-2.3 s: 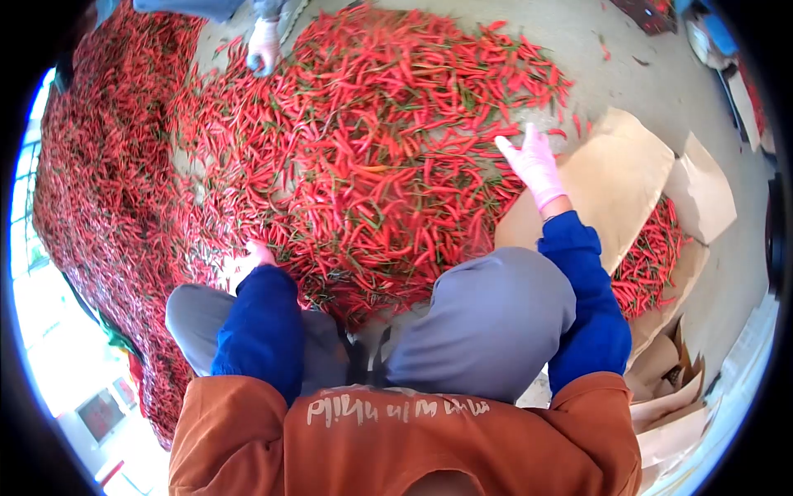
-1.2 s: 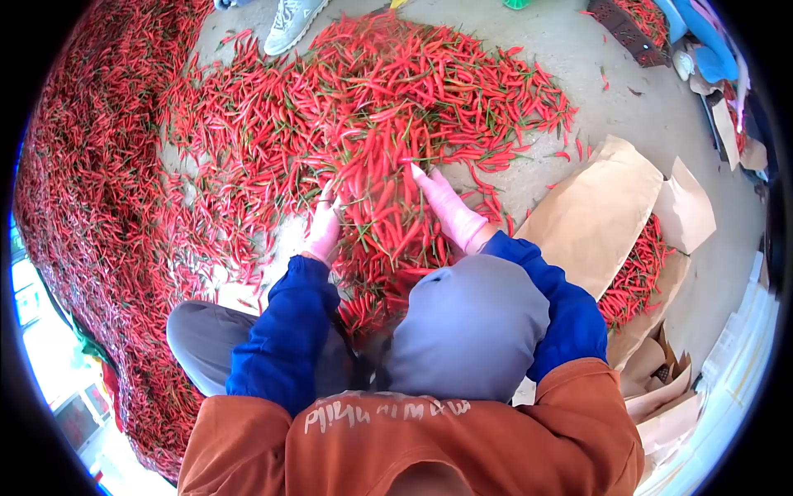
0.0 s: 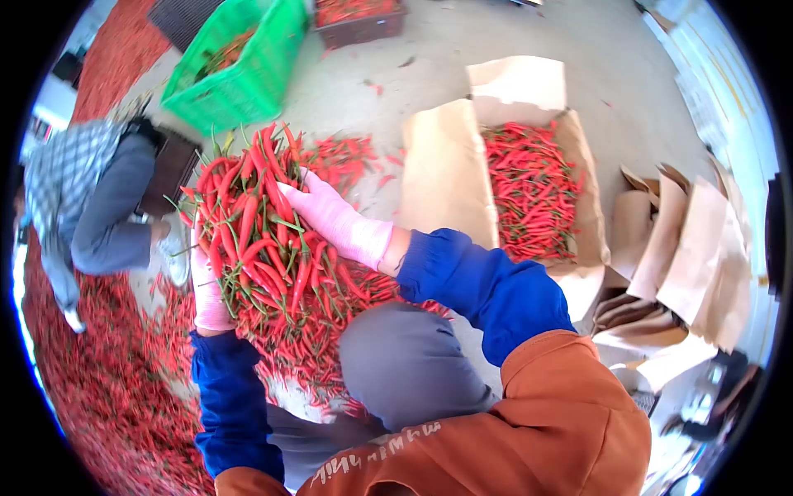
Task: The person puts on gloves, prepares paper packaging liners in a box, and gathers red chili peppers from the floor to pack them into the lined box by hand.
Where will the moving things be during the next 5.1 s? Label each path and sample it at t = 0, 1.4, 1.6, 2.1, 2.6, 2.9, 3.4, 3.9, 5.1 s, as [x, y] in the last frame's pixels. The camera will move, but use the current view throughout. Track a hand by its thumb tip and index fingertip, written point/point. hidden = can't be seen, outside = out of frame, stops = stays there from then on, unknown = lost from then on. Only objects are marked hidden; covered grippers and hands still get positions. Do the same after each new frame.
bunch of red chili peppers: [250, 217] [528, 162] hidden hidden hidden hidden hidden hidden hidden
bunch of red chili peppers: hidden hidden hidden hidden [282, 227] [282, 227] [269, 257] [276, 300] [512, 153]
left hand: [214, 231]/[215, 203] [531, 235]/[537, 206] [520, 240]/[527, 223] [513, 224]/[537, 207] [196, 275]/[184, 285] [211, 278]/[200, 292] [207, 276]/[204, 281] [214, 303]/[221, 298] [502, 98]/[491, 91]
right hand: [276, 187]/[285, 172] [540, 185]/[549, 170] [497, 143]/[511, 122] [558, 221]/[555, 200] [375, 139]/[383, 123] [321, 149]/[353, 139] [245, 225]/[266, 205] [256, 274]/[256, 268] [573, 176]/[557, 153]

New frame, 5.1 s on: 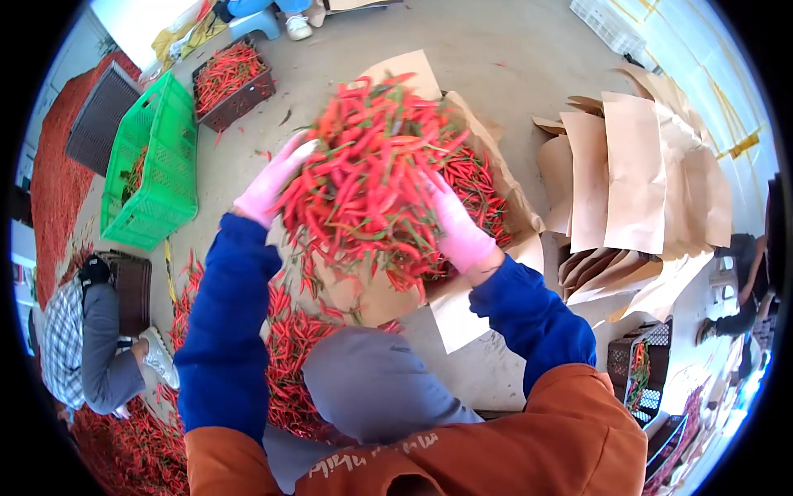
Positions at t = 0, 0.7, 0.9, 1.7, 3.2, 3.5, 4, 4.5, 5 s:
bunch of red chili peppers: [365, 180] [444, 182] hidden hidden hidden hidden hidden hidden hidden
left hand: [309, 146]/[316, 135] [412, 161]/[412, 129] [399, 168]/[399, 139] [390, 167]/[387, 141] [385, 168]/[380, 145] [386, 171]/[376, 145] [386, 172]/[376, 145] [385, 169]/[380, 148] [412, 192]/[416, 159]
right hand: [422, 178]/[404, 161] [490, 223]/[497, 220] [493, 227]/[507, 214] [434, 148]/[428, 120] [407, 108]/[401, 100] [408, 105]/[405, 99] [415, 119]/[421, 115] [386, 116]/[396, 120] [441, 110]/[445, 98]

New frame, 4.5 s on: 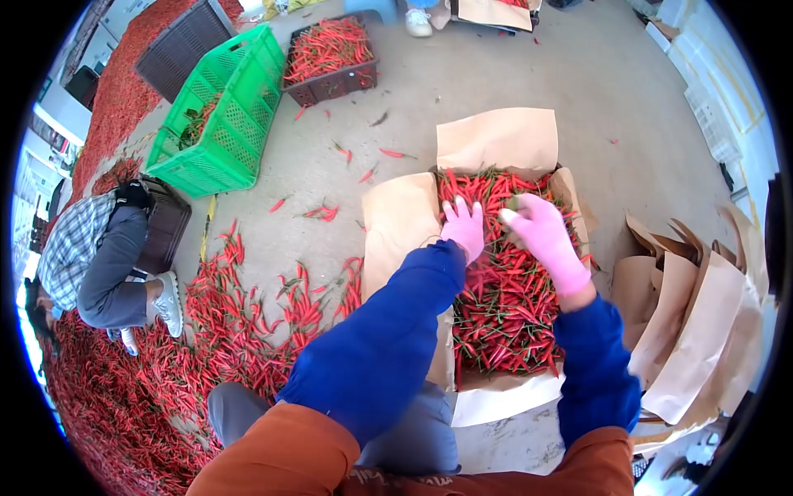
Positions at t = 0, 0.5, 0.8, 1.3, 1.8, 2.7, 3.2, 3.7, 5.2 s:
bunch of red chili peppers: hidden hidden hidden hidden hidden [314, 402] [292, 397] [268, 389] [497, 228]
left hand: [471, 232]/[473, 205] [492, 278]/[509, 244] [486, 266]/[497, 234] [484, 274]/[503, 242] [467, 368]/[496, 365] [252, 427]/[251, 437] [260, 385]/[266, 385] [231, 377]/[236, 371] [483, 332]/[508, 305]
right hand: [504, 198]/[510, 203] [562, 210]/[569, 193] [522, 240]/[538, 217] [495, 338]/[516, 303] [544, 309]/[550, 296] [317, 311]/[325, 280] [270, 385]/[280, 355] [235, 376]/[235, 350] [533, 183]/[533, 168]

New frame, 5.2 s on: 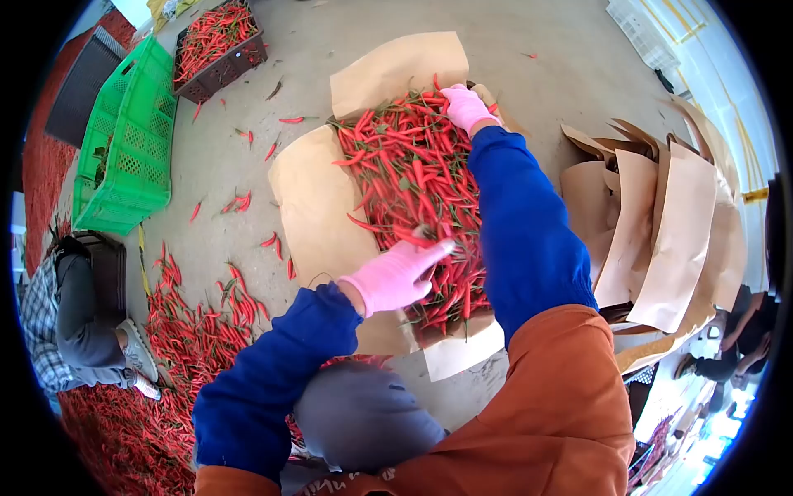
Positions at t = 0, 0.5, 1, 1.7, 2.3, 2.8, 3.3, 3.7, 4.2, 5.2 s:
bunch of red chili peppers: hidden hidden hidden hidden hidden [302, 396] [265, 396] [217, 396] [220, 418] [187, 462]
left hand: [426, 280]/[446, 244] [421, 226]/[441, 198] [426, 286]/[446, 262] [432, 331]/[452, 322] [237, 294]/[229, 279] [330, 437]/[335, 442] [302, 416]/[299, 405] [183, 450]/[178, 442] [221, 442]/[212, 445] [184, 467]/[179, 458]
right hand: [446, 108]/[443, 93] [448, 187]/[449, 151] [492, 247]/[500, 222] [479, 312]/[477, 297] [420, 129]/[426, 103] [290, 355]/[262, 321] [274, 397]/[260, 360] [201, 345]/[194, 311] [200, 392]/[214, 356] [167, 458]/[167, 450]

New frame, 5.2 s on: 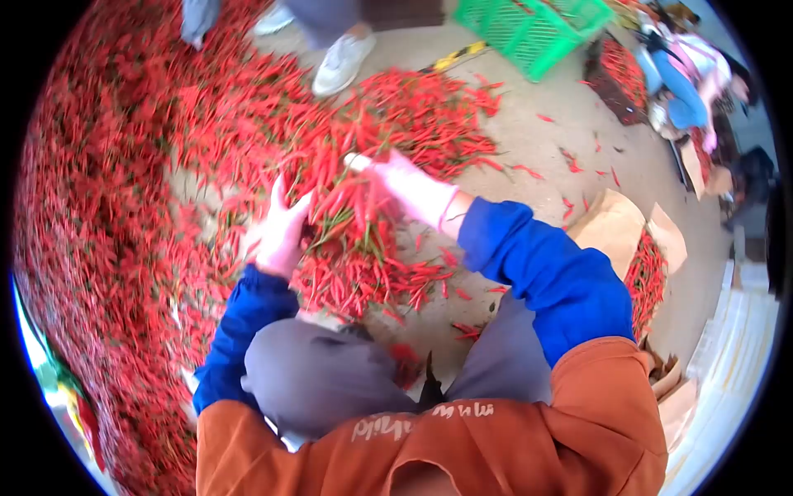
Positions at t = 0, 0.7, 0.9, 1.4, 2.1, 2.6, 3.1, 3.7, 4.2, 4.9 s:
paper-lined crate: [632, 270] [632, 270] [632, 270] [632, 270] [632, 270] [632, 270] [632, 270] [632, 270] [632, 270] [649, 268]
bunch of red chili peppers: [341, 198] [664, 245] [675, 284] [654, 278] [662, 298] hidden hidden hidden hidden hidden
left hand: [311, 193]/[290, 171] [672, 228]/[666, 193] [683, 270]/[681, 246] [649, 287]/[656, 261] [654, 301]/[664, 296] [642, 262]/[654, 258] [636, 286]/[647, 288] [616, 334]/[623, 336] [618, 341]/[622, 350] [552, 243]/[560, 229]
right hand: [352, 162]/[344, 154] [691, 248]/[685, 229] [694, 289]/[688, 280] [664, 276]/[661, 277] [656, 314]/[657, 310] [647, 322]/[651, 316] [615, 354]/[626, 345] [628, 346]/[639, 339] [605, 376]/[602, 376] [622, 302]/[621, 302]

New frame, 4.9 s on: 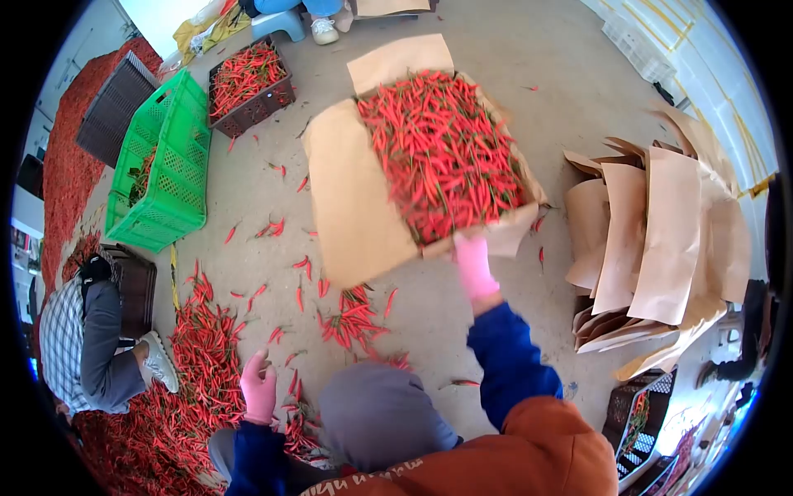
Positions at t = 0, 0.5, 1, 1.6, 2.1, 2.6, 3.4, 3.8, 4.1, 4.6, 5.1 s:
paper-lined crate: [436, 161] [416, 75] stops
left hand: [271, 369]/[265, 352] [294, 370]/[290, 350] [274, 383]/[271, 367] [352, 389]/[353, 376] [296, 373]/[283, 359] [308, 393]/[300, 374] [336, 372]/[313, 362] [337, 373]/[315, 365] [338, 374]/[316, 366] [338, 374]/[317, 366] [331, 362]/[319, 360]
right hand: [453, 234]/[455, 233] [473, 187]/[488, 182] [533, 203]/[547, 197] [290, 383]/[281, 373] [422, 376]/[432, 361] [488, 293]/[491, 286] [312, 241]/[313, 231] [261, 218]/[261, 207] [277, 213]/[280, 202] [310, 277]/[307, 261] [680, 287]/[696, 270]

